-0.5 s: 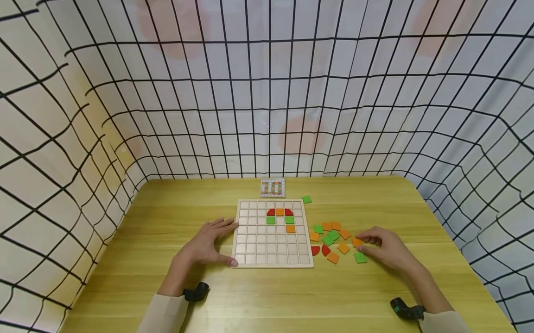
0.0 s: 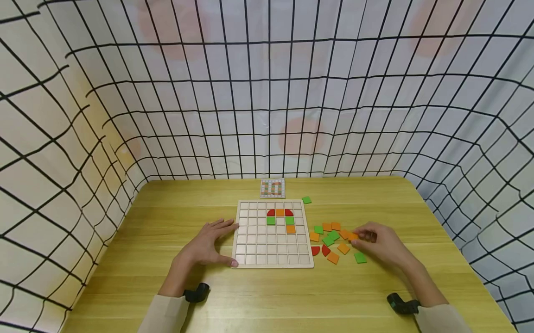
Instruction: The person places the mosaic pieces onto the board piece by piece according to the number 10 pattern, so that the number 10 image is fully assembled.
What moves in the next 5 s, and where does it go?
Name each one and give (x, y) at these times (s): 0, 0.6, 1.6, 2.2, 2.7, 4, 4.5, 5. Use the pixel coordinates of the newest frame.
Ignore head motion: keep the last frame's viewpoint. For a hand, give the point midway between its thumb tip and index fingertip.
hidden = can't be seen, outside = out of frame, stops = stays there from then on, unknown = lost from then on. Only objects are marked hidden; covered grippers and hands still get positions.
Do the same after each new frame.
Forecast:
orange square tile: (352, 237) (328, 227) (279, 226) (271, 229) stops
right hand: (355, 238) (331, 230) (281, 227) (274, 229) (277, 228) (334, 232) (339, 238) (339, 238)

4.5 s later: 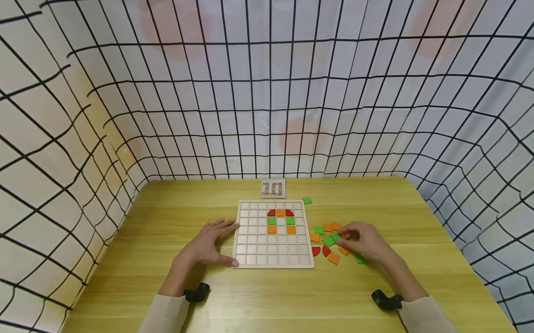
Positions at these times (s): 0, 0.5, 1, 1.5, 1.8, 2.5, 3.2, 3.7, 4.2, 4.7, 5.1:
green square tile: (335, 237) (336, 237) (336, 237) (335, 235) (328, 232) (296, 234) (291, 238) stops
right hand: (340, 238) (340, 238) (339, 238) (339, 236) (331, 234) (299, 237) (294, 240) (297, 238) (314, 216) (313, 202) (312, 201)

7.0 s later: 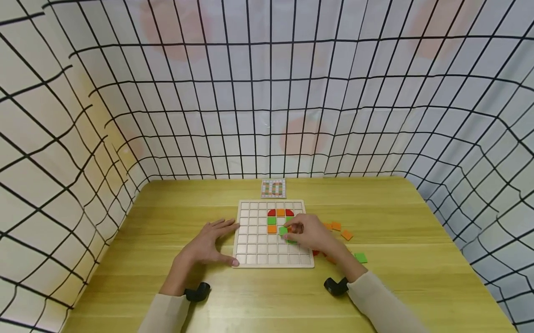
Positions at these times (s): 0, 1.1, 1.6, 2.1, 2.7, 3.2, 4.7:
green square tile: (283, 231) (272, 238) stops
red quarter-circle tile: hidden hidden hidden hidden (326, 250) (327, 248) (313, 242)
right hand: (287, 232) (276, 239) (283, 234) (308, 235) (331, 251) (331, 250) (315, 246)

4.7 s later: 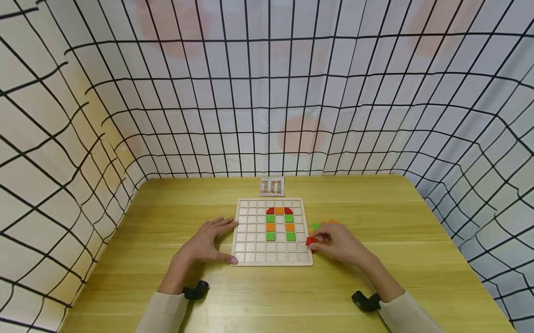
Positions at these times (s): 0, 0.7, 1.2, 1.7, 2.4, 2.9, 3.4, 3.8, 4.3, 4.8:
red quarter-circle tile: (311, 240) (293, 246) stops
right hand: (314, 244) (295, 247) (295, 247) (299, 244) (293, 246) (296, 244) (326, 231) (340, 231) (350, 235) (351, 232)

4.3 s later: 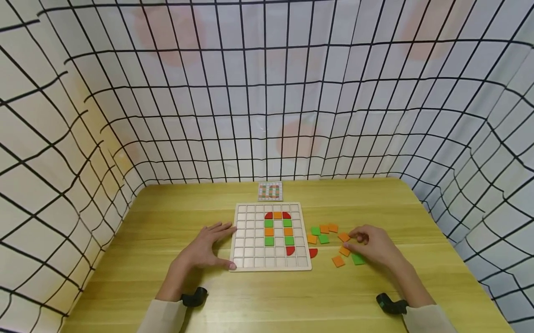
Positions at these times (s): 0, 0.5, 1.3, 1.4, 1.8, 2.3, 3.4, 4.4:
orange square tile: (344, 237) (346, 235) (334, 230) (330, 229) (306, 232) (282, 248) (280, 251) (280, 251)
right hand: (348, 239) (349, 236) (337, 232) (334, 231) (309, 235) (286, 249) (284, 251) (312, 246)

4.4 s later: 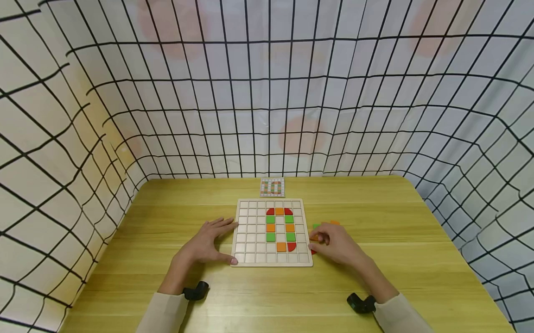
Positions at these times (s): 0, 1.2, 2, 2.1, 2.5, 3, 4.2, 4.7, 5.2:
red quarter-circle tile: (314, 251) (318, 253) (315, 247) (311, 244) (293, 244) (275, 246) stops
right hand: (313, 243) (324, 255) (319, 249) (316, 247) (297, 246) (279, 248) (281, 241) (315, 227) (336, 226)

